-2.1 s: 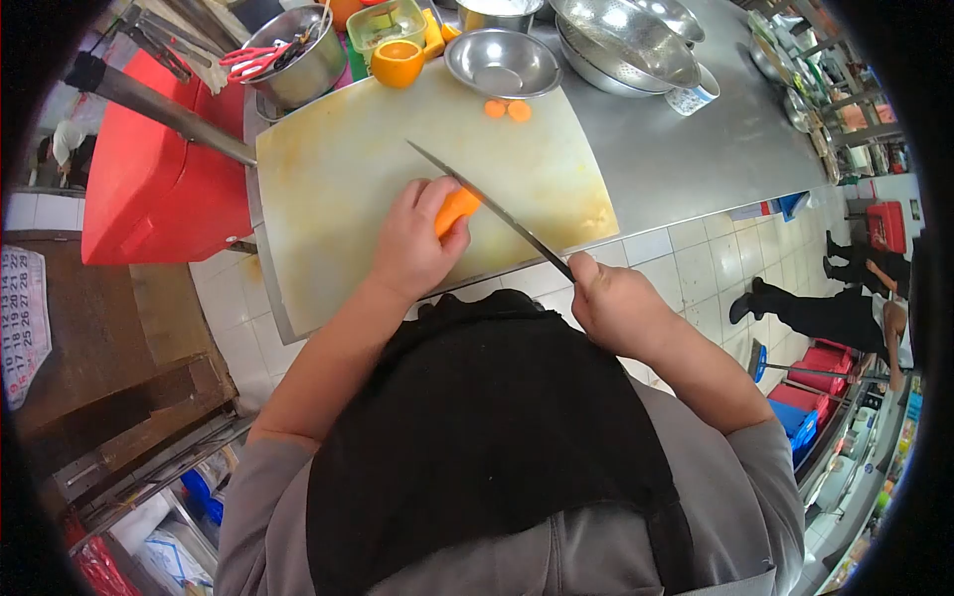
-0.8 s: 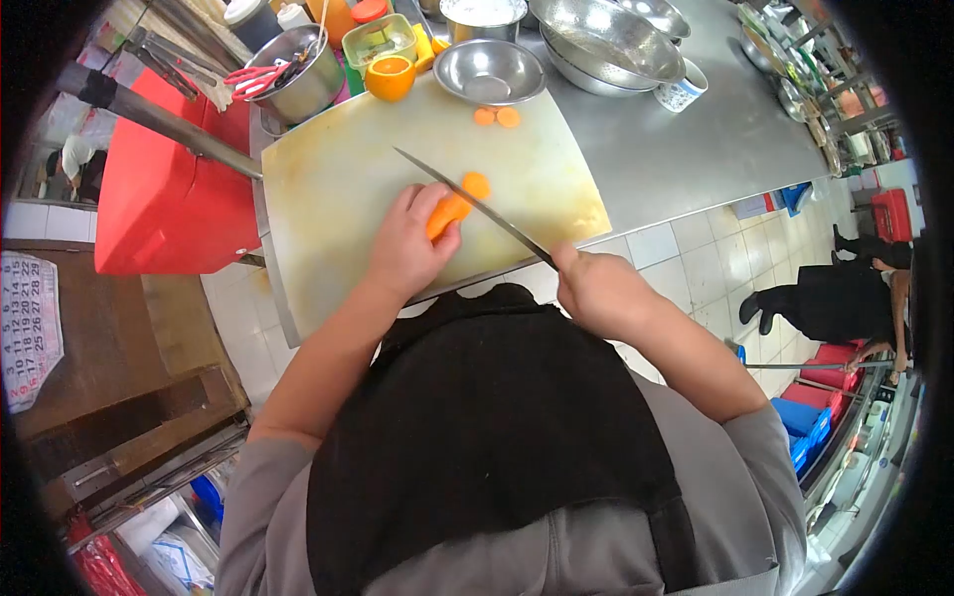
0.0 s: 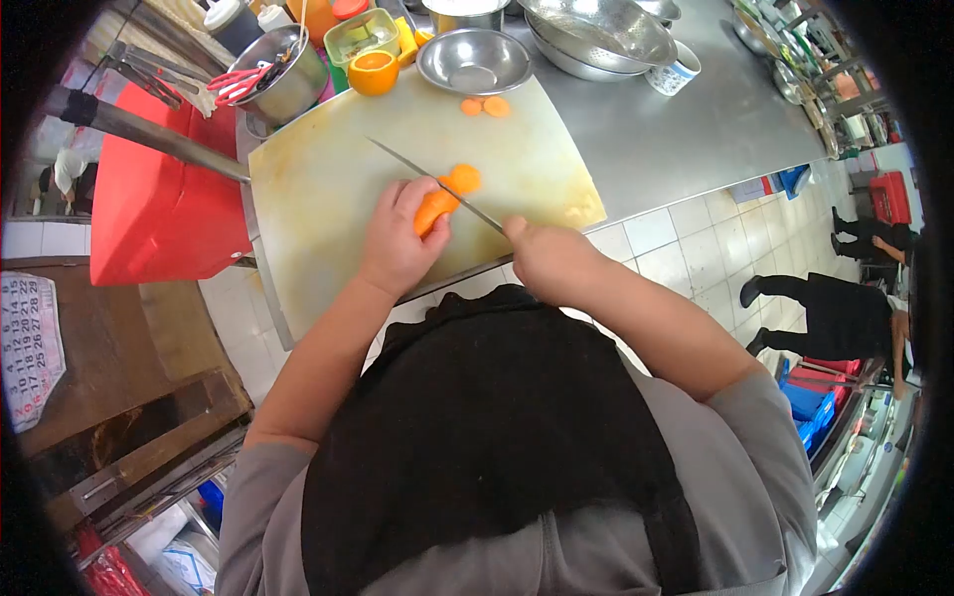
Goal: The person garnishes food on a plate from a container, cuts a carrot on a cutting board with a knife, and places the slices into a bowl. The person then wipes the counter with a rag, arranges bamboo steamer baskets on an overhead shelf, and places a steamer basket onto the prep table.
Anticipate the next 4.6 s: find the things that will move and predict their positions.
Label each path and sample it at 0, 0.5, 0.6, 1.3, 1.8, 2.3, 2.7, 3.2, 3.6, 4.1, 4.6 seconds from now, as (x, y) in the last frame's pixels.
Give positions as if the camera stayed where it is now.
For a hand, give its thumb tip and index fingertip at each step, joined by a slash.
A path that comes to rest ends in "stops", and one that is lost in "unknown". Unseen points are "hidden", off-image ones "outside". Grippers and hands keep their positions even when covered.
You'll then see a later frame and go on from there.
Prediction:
chef's knife with black handle: (468, 204) (500, 221) (512, 231) (509, 227) (485, 212) (473, 214) (496, 223) (491, 211) (499, 228) (479, 218) (489, 222)
right hand: (530, 253)/(526, 242) (576, 283)/(576, 269) (586, 292)/(587, 279) (586, 282)/(586, 269) (560, 268)/(560, 253) (535, 258)/(528, 247) (576, 279)/(573, 266) (556, 266)/(555, 255) (573, 282)/(578, 270) (552, 274)/(549, 259) (570, 275)/(570, 263)

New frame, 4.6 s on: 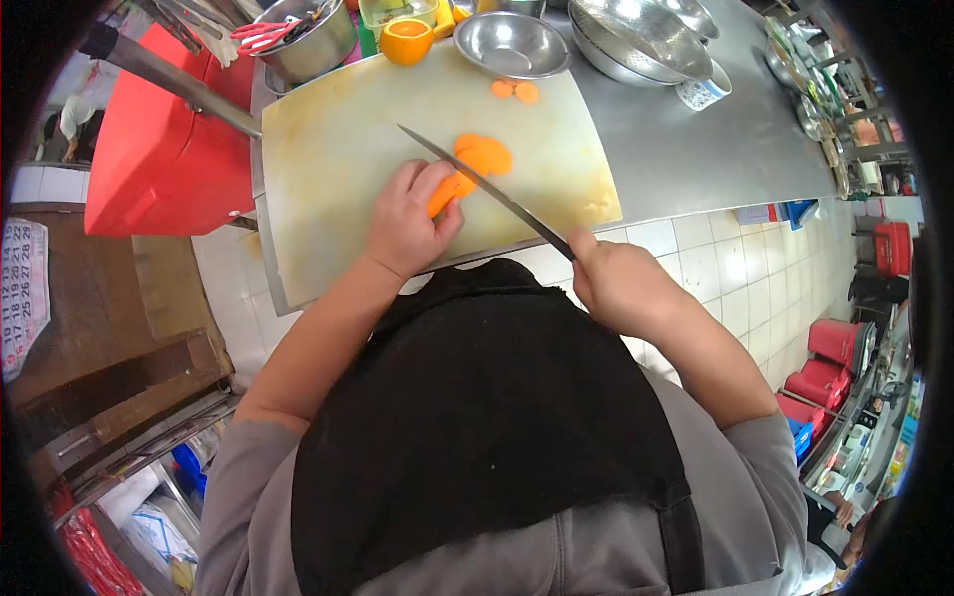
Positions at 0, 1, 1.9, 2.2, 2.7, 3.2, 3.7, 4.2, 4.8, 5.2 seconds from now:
chef's knife with black handle: (510, 206) (505, 205) (488, 198) (512, 209) (484, 197) (496, 195) (517, 211) (511, 213) (489, 193) (504, 206)
right hand: (585, 270)/(587, 259) (578, 268)/(576, 253) (542, 247)/(542, 234) (590, 274)/(587, 258) (541, 239)/(537, 231) (560, 252)/(562, 245) (590, 274)/(593, 260) (583, 277)/(581, 262) (564, 252)/(565, 239) (579, 263)/(577, 252)

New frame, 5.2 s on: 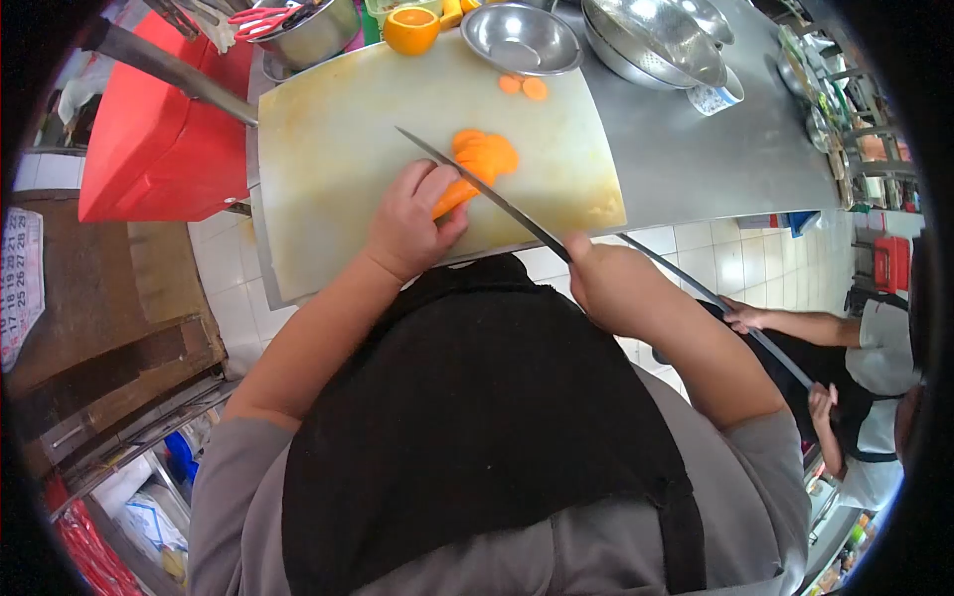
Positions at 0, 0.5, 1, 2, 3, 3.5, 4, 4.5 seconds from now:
right hand: (581, 269)/(580, 258) (576, 267)/(579, 251) (599, 280)/(602, 266) (595, 275)/(597, 265) (553, 256)/(553, 249) (582, 268)/(587, 261) (575, 265)/(574, 259) (578, 265)/(576, 254)

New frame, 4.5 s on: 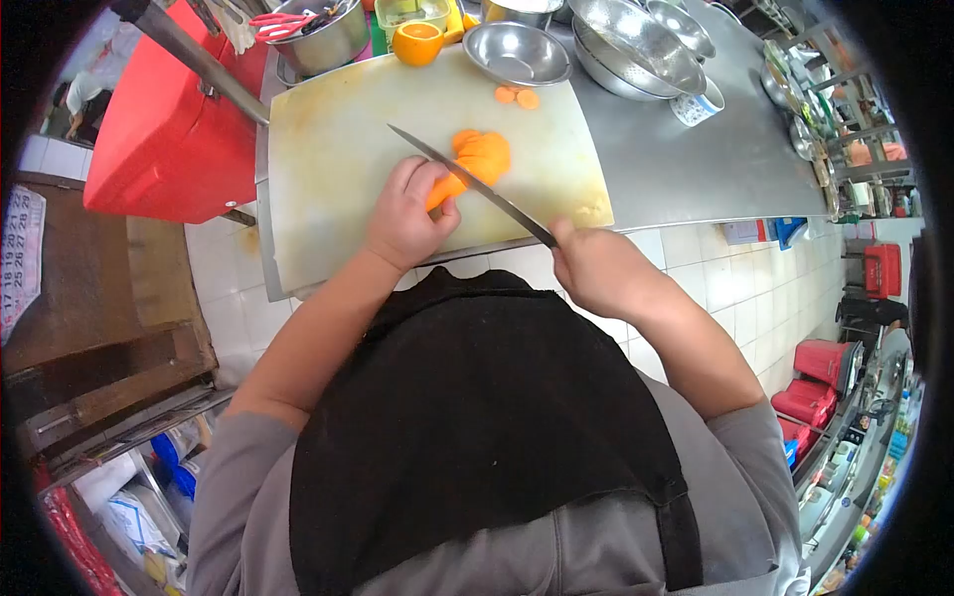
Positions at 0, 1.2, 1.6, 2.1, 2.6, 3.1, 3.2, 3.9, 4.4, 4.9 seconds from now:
chef's knife with black handle: (496, 198) (513, 214) (487, 194) (508, 203) (508, 215) (504, 218) (502, 217) (483, 203) (468, 198) (474, 203)
left hand: (446, 199)/(444, 170) (443, 200)/(438, 173) (446, 207)/(445, 181) (435, 203)/(425, 178) stops
right hand: (568, 253)/(566, 245) (586, 268)/(587, 262) (540, 246)/(544, 239) (569, 263)/(575, 255) (569, 271)/(576, 262) (572, 272)/(575, 264) (567, 274)/(571, 260) (550, 256)/(553, 243) (527, 241)/(526, 237) (537, 250)/(540, 248)

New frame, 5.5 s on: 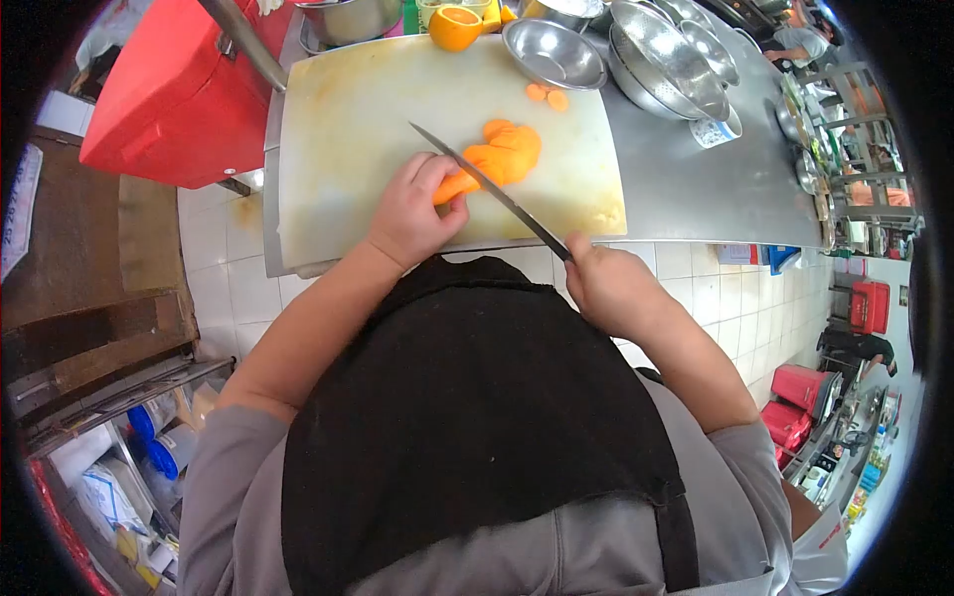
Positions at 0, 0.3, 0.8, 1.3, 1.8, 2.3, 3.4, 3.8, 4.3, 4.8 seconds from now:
chef's knife with black handle: (513, 207) (501, 205) (502, 199) (487, 197) (495, 199) (511, 178) (610, 251) (599, 257) (649, 219) (668, 192)
pile of carrot slices: (505, 153) (505, 153) (505, 153) (505, 153) (505, 153) (505, 153) (512, 149) (511, 140) (534, 73) (555, 54)
left hand: (457, 195)/(452, 171) (456, 196)/(453, 170) (456, 195)/(452, 172) (456, 196)/(451, 173) (456, 196)/(451, 173) (449, 188)/(443, 163) (539, 199)/(537, 139) (541, 159)/(538, 131) (580, 81)/(582, 64) (571, 7)/(557, 12)
right hand: (575, 270)/(578, 254) (556, 261)/(559, 254) (566, 261)/(572, 254) (534, 247)/(540, 238) (556, 258)/(560, 253) (547, 235)/(553, 229) (625, 284)/(622, 297) (612, 270)/(599, 276) (660, 229)/(648, 239) (681, 212)/(667, 216)

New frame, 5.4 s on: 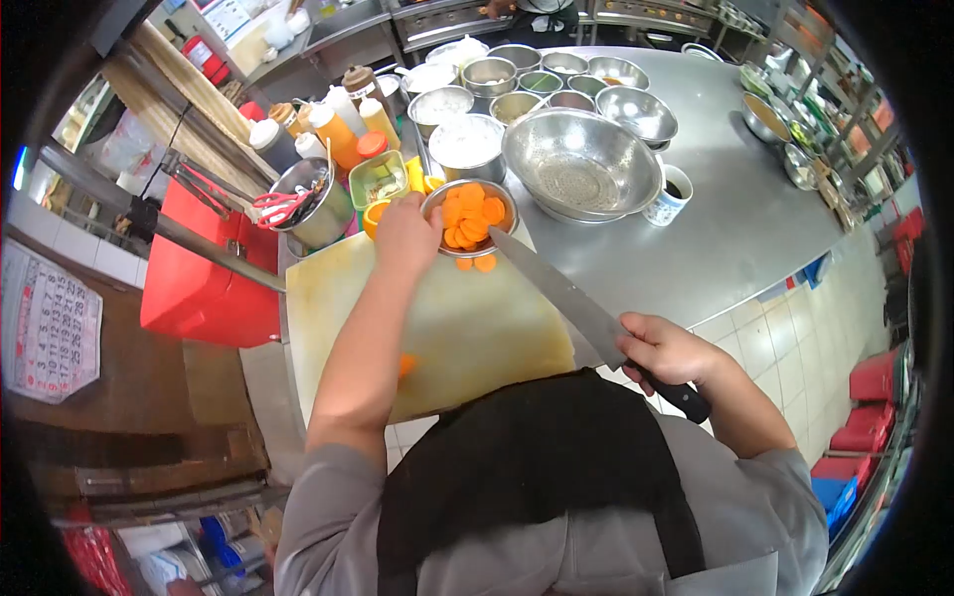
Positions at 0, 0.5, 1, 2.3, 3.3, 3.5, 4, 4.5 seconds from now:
chef's knife with black handle: (587, 317) (624, 298) (573, 317) (535, 309) (516, 315) (506, 316) (532, 312) (511, 314)
peeled carrot: (405, 365) (405, 365) (484, 346) (491, 337) stops
left hand: (435, 213)/(421, 205) (362, 319)/(347, 316) (484, 365)/(468, 350) (497, 342)/(482, 335) stops
right hand: (619, 341)/(618, 353) (665, 313)/(662, 314) (623, 327)/(621, 316) (600, 312)/(589, 300) (579, 314)/(579, 307) (566, 315)/(562, 308) (602, 309)/(594, 297) (577, 313)/(576, 305)

